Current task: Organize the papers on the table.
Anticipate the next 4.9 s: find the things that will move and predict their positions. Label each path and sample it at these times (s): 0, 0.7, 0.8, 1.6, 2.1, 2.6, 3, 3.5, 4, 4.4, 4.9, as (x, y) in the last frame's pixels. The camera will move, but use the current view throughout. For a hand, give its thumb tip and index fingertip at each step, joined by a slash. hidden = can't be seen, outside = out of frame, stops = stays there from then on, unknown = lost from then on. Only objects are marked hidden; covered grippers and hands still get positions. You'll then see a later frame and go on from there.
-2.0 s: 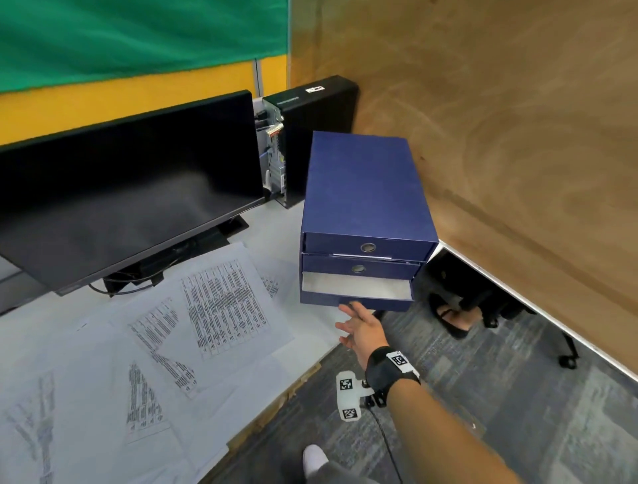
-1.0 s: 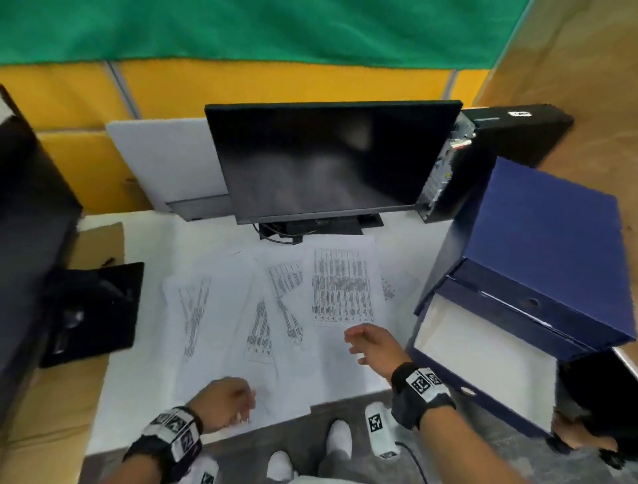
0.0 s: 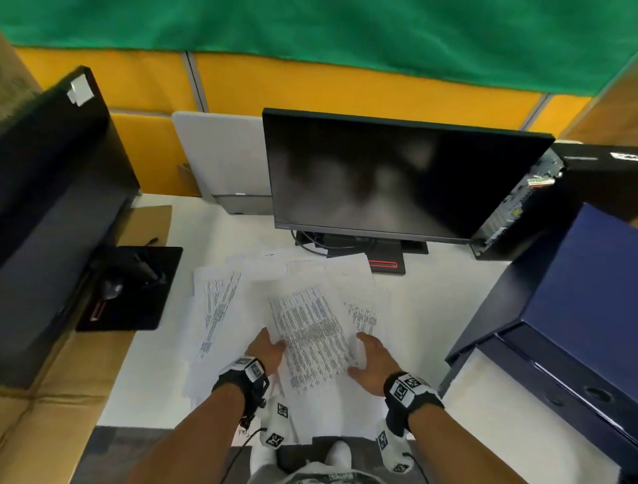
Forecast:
stack of printed white papers: (313, 339) (302, 339) (301, 337) (327, 278) (320, 295) (334, 301) (313, 345) (310, 349) (310, 351) (312, 353) (335, 361)
left hand: (288, 337)/(271, 333) (272, 341)/(257, 337) (272, 337)/(252, 332) (271, 284)/(274, 275) (274, 300)/(273, 288) (255, 325)/(258, 323) (200, 355)/(184, 351) (180, 334)/(155, 340) (185, 329)/(175, 329) (141, 300)/(143, 298) (164, 300)/(149, 299)
right hand: (347, 369)/(361, 332) (346, 350)/(373, 323) (336, 355)/(356, 322) (360, 294)/(354, 284) (343, 306)/(346, 299) (363, 312)/(365, 305) (339, 345)/(356, 339) (339, 347)/(350, 342) (337, 348)/(345, 342) (338, 349)/(341, 345) (338, 352)/(344, 338)

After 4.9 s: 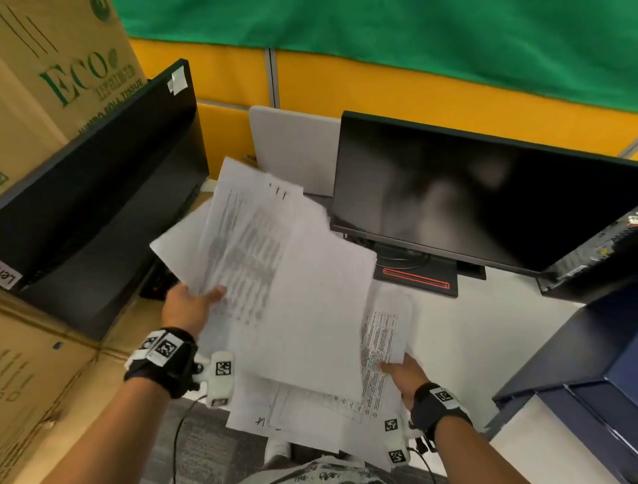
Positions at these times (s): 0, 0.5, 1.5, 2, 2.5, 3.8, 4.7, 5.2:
stack of printed white papers: (371, 374) (326, 358) (327, 359) (340, 362) (371, 272) (368, 344) (354, 361) (352, 361)
left hand: (224, 285)/(210, 281) (255, 354)/(251, 337) (264, 341)/(252, 321) (299, 354)/(283, 323) (312, 282)/(303, 257) (260, 339)/(246, 329) (267, 304)/(259, 305) (215, 237)/(213, 235)
right hand: (377, 366)/(383, 353) (376, 357)/(386, 350) (384, 361)/(388, 349) (369, 361)/(383, 350) (416, 295)/(420, 275) (407, 362)/(419, 364) (389, 378)/(393, 372) (387, 376)/(391, 369)

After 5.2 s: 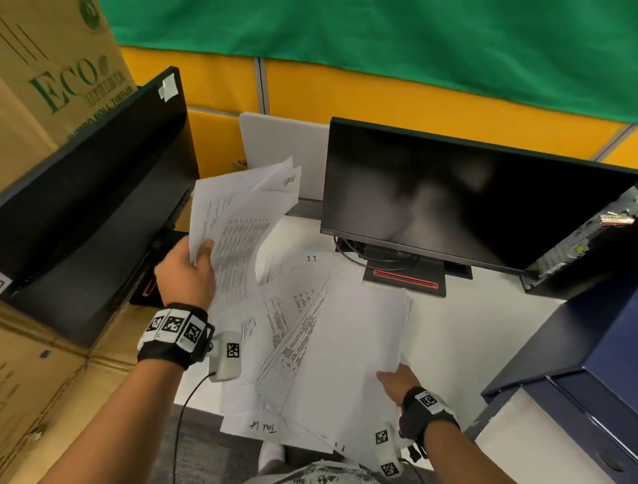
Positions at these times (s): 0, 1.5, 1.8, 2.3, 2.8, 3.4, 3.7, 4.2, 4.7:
stack of printed white papers: (344, 361) (340, 359) (348, 359) (366, 306) (357, 294) (371, 313) (357, 350) (353, 355) (349, 358)
left hand: (207, 240)/(205, 238) (275, 331)/(278, 320) (296, 347)/(312, 316) (299, 265)/(301, 264) (305, 309)/(300, 275) (316, 316)/(317, 313) (240, 346)/(229, 335) (243, 336)/(228, 331) (214, 313)/(207, 289)
right hand: (379, 375)/(382, 369) (380, 352)/(387, 357) (374, 370)/(380, 358) (405, 327)/(404, 308) (388, 324)/(391, 303) (404, 324)/(403, 311) (390, 358)/(393, 350) (385, 368)/(387, 361) (384, 368)/(388, 361)

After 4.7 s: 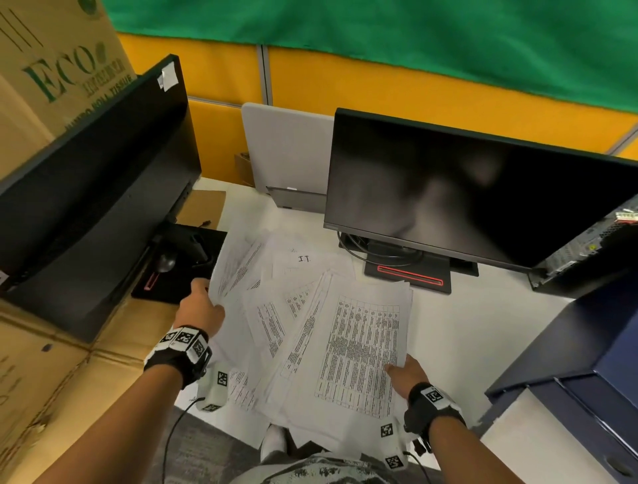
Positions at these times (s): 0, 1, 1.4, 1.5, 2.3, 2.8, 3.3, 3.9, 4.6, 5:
stack of printed white papers: (352, 354) (352, 357) (353, 357) (352, 357) (322, 345) (329, 351) (341, 357) (325, 361) (348, 351) (371, 273)
left hand: (215, 308)/(208, 284) (231, 316)/(217, 320) (220, 246)/(205, 274) (226, 226)/(212, 255) (250, 342)/(237, 349) (273, 356)/(262, 349) (193, 263)/(184, 270) (273, 354)/(258, 325) (313, 348)/(297, 322) (301, 276)/(298, 246)
right hand: (387, 365)/(391, 358) (387, 365)/(393, 358) (385, 366)/(390, 359) (384, 367)/(387, 359) (384, 366)/(383, 364) (361, 366)/(396, 357) (384, 371)/(394, 360) (387, 353)/(407, 358) (383, 362)/(386, 341) (414, 295)/(415, 276)

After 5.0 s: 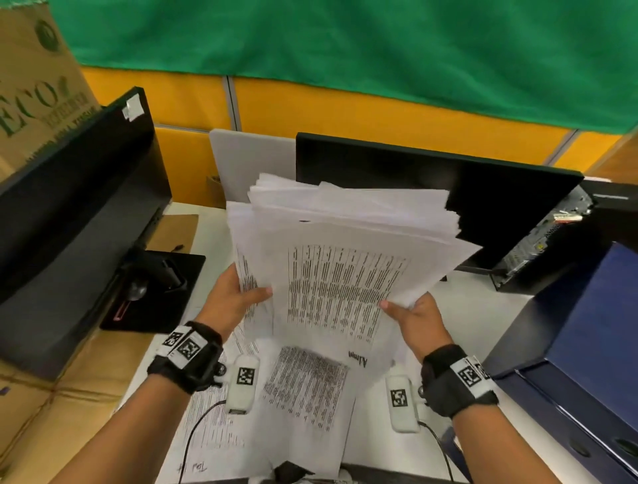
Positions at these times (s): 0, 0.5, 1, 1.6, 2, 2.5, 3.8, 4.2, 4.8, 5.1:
stack of printed white papers: (339, 284) (329, 308) (334, 296) (341, 311) (326, 362) (336, 376) (334, 376) (353, 371) (305, 370) (327, 363)
left hand: (272, 292)/(268, 264) (277, 317)/(278, 308) (286, 306)/(291, 301) (292, 320)/(290, 303) (266, 367)/(267, 362) (246, 364)/(219, 346) (109, 245)/(100, 239) (222, 334)/(224, 326) (258, 339)/(247, 338) (277, 365)/(286, 333)
right hand: (380, 303)/(380, 285) (366, 331)/(368, 317) (367, 313)/(369, 303) (380, 307)/(377, 291) (362, 369)/(363, 350) (374, 383)/(377, 366) (374, 383)/(378, 367) (372, 385)/(374, 367) (373, 367)/(379, 360) (361, 365)/(380, 353)

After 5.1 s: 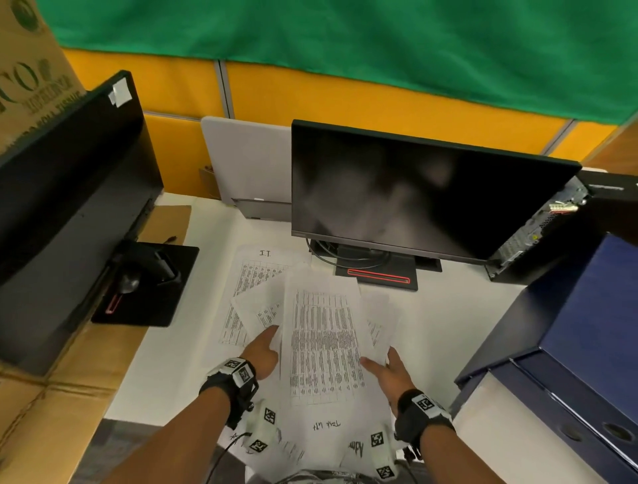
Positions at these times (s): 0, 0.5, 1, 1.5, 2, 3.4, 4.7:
stack of printed white papers: (324, 354) (332, 335) (277, 296) (216, 348) (222, 349) (203, 346) (212, 421)
left hand: (273, 356)/(282, 324) (297, 333)/(288, 329) (241, 323)/(242, 314) (179, 376)/(149, 378) (181, 367)/(178, 365) (179, 369)/(175, 366) (176, 353)/(174, 349)
right hand: (357, 355)/(376, 343) (370, 360)/(374, 334) (325, 314)/(323, 289) (342, 351)/(377, 347) (323, 340)/(334, 317) (276, 326)/(275, 321) (273, 264)/(280, 235)

